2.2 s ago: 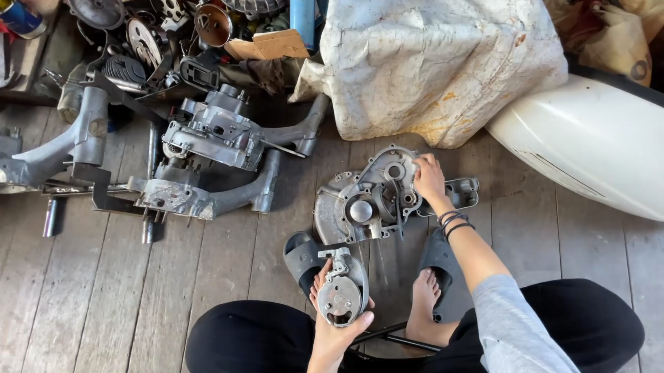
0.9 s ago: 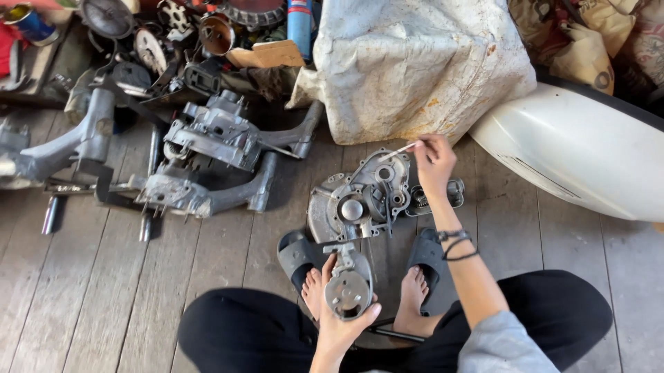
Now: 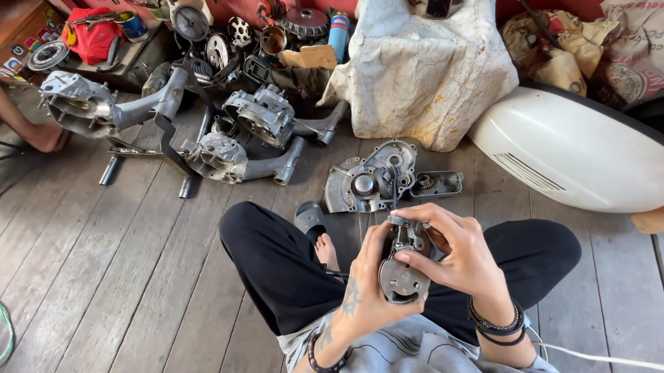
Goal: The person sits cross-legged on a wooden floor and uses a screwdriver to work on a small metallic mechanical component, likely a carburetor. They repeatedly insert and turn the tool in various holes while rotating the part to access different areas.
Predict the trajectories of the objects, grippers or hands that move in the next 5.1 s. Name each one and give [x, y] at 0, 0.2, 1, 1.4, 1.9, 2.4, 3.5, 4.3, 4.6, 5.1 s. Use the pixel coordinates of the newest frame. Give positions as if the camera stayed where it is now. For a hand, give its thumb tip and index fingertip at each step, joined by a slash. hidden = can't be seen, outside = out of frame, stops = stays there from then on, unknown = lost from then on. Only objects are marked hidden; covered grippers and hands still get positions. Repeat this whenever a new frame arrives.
small metal housing with round notched plate: [405, 263] [401, 267] [402, 288] [397, 282] [399, 287] [414, 300] [391, 263] [392, 255] [393, 258] [388, 259]
long steel nail-like tool: hidden hidden hidden [507, 257] [469, 319] [474, 310] [482, 349] [466, 343] [466, 319] [461, 312]
left hand: [423, 287]/[393, 223] [416, 294]/[386, 224] [416, 323]/[389, 240] [422, 322]/[386, 239] [420, 320]/[392, 236] [428, 345]/[414, 254] [373, 268]/[371, 217] [371, 271]/[353, 221] [383, 281]/[372, 223] [381, 287]/[371, 220]
right hand: [396, 255]/[400, 218] [392, 259]/[396, 217] [409, 273]/[402, 232] [518, 232]/[496, 216] [459, 330]/[452, 306] [458, 304]/[415, 268] [487, 362]/[463, 335] [471, 354]/[434, 319] [446, 312]/[454, 297] [451, 304]/[445, 305]

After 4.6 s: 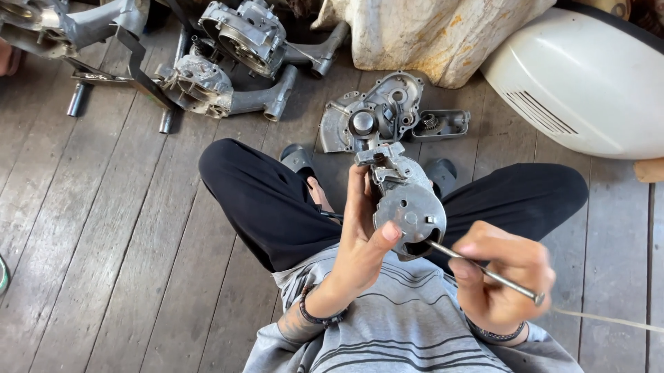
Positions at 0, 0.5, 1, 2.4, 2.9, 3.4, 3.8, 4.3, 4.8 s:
small metal housing with round notched plate: [405, 201] [400, 202] [402, 207] [395, 196] [390, 184] [379, 182] [382, 182] [376, 183] [370, 187]
long steel nail-like tool: [483, 270] [484, 264] [485, 305] [463, 271] [461, 243] [447, 255] [446, 239] [432, 242] [455, 250]
left hand: [394, 227]/[381, 161] [392, 234]/[379, 157] [366, 226]/[387, 149] [362, 207]/[348, 155] [365, 196]/[345, 143] [358, 189]/[344, 137] [358, 187]/[345, 142] [348, 184]/[345, 144] [341, 194]/[324, 149]
right hand: [461, 263]/[471, 246] [475, 255]/[463, 255] [479, 276]/[480, 290] [451, 260]/[441, 251] [453, 235]/[438, 232] [439, 250]/[431, 241] [438, 227]/[428, 230] [409, 236]/[409, 241] [453, 252]/[425, 234]

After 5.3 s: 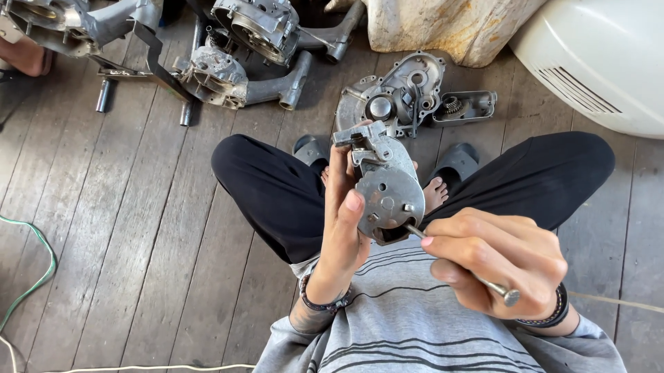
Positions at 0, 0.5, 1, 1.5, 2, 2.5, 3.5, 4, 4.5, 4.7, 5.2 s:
small metal housing with round notched plate: [385, 184] [391, 186] [384, 205] [387, 214] [397, 230] [394, 225] [386, 220] [396, 225] [396, 217] [389, 216] [403, 209]
long steel nail-like tool: [460, 261] [480, 252] [472, 277] [472, 289] [481, 289] [480, 291] [470, 288] [472, 286] [467, 293] [465, 292] [461, 291]
left hand: [356, 194]/[360, 130] [369, 212]/[338, 136] [360, 253]/[361, 144] [357, 269]/[366, 151] [370, 295]/[389, 172] [371, 281]/[391, 167] [347, 271]/[379, 165] [365, 281]/[394, 169] [352, 263]/[391, 158] [347, 264]/[386, 157] [372, 255]/[396, 151]
right hand: [441, 267]/[431, 241] [478, 247]/[446, 237] [465, 279]/[438, 266] [479, 292]/[444, 282] [478, 292]/[449, 285] [481, 295]/[445, 284] [473, 277]/[438, 284] [466, 289]/[437, 283] [460, 294]/[434, 277] [457, 292]/[432, 276] [447, 289]/[440, 276]

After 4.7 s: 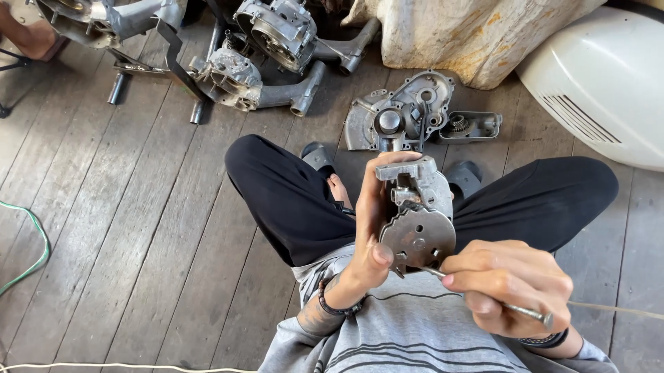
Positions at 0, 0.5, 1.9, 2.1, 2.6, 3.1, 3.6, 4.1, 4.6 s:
small metal housing with round notched plate: [417, 216] [428, 211] [433, 219] [434, 224] [426, 222] [421, 216] [431, 224] [426, 234] [430, 245]
long steel nail-like tool: [485, 294] [480, 293] [499, 309] [510, 307] [483, 300] [493, 280] [507, 297] [496, 311] [508, 329]
left hand: [379, 256]/[412, 161] [401, 250]/[421, 156] [401, 259]/[426, 165] [399, 266]/[427, 168] [401, 264]/[418, 166] [410, 268]/[415, 160] [405, 260]/[434, 167] [407, 296]/[431, 172] [419, 327]/[433, 190]
right hand: [478, 292]/[449, 279] [468, 289]/[457, 279] [484, 306]/[467, 290] [500, 305]/[478, 287] [476, 302]/[454, 288] [488, 275]/[461, 273] [509, 299]/[474, 283] [490, 314]/[459, 295] [496, 324]/[474, 305]

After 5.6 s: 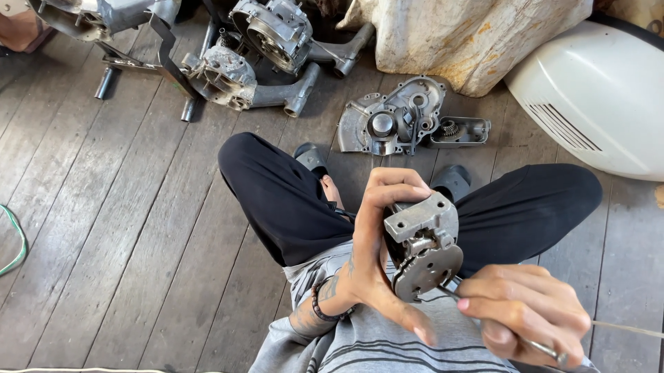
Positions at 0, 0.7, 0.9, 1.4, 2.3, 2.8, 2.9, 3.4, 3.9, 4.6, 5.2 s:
small metal housing with round notched plate: [425, 246] [419, 240] [417, 237] [417, 236] [414, 232] [419, 237] [418, 238] [414, 232] [415, 232] [412, 227] [413, 223]
long steel nail-like tool: [500, 323] [498, 319] [497, 312] [493, 306] [491, 310] [490, 316] [492, 309] [493, 307] [500, 298] [487, 307] [499, 306]
left hand: [426, 341]/[418, 192] [416, 329]/[410, 186] [412, 322]/[408, 183] [406, 318]/[410, 183] [406, 315]/[404, 180] [418, 327]/[407, 185] [423, 327]/[407, 186] [408, 315]/[402, 180] [411, 315]/[406, 182] [399, 307]/[402, 177] [387, 289]/[402, 172]
right hand: [495, 317]/[465, 302] [493, 325]/[463, 304] [496, 315]/[462, 296] [496, 309]/[457, 294] [490, 314]/[458, 295] [497, 322]/[462, 304] [493, 311]/[460, 293] [497, 311]/[462, 293] [501, 298]/[468, 278] [495, 313]/[456, 294] [498, 305]/[463, 284]

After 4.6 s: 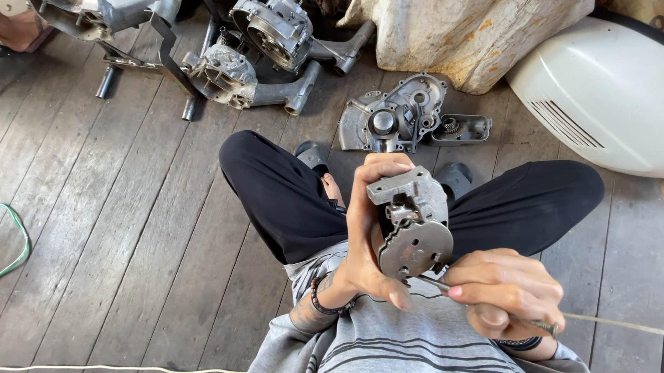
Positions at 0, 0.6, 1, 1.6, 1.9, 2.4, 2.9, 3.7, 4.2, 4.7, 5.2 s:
small metal housing with round notched plate: [412, 224] [413, 220] [411, 221] [411, 216] [410, 215] [413, 216] [415, 212] [406, 228] [402, 214] [406, 216] [410, 219]
long steel nail-like tool: [488, 304] [500, 303] [484, 303] [482, 304] [481, 304] [482, 306] [481, 303] [486, 294] [481, 300] [489, 262] [502, 257]
left hand: [399, 303]/[402, 174] [387, 285]/[402, 169] [383, 283]/[400, 172] [375, 272]/[400, 168] [371, 265]/[405, 164] [373, 267]/[408, 167] [377, 260]/[409, 161] [416, 317]/[385, 179] [419, 294]/[374, 169] [414, 299]/[381, 172] [418, 307]/[385, 172]
right hand: [496, 309]/[456, 291] [498, 301]/[463, 281] [479, 304]/[450, 287] [475, 307]/[449, 286] [475, 310]/[449, 284] [477, 310]/[450, 289] [480, 307]/[453, 287] [474, 294]/[449, 275] [473, 301]/[458, 276] [485, 248]/[459, 261] [514, 241]/[474, 258]

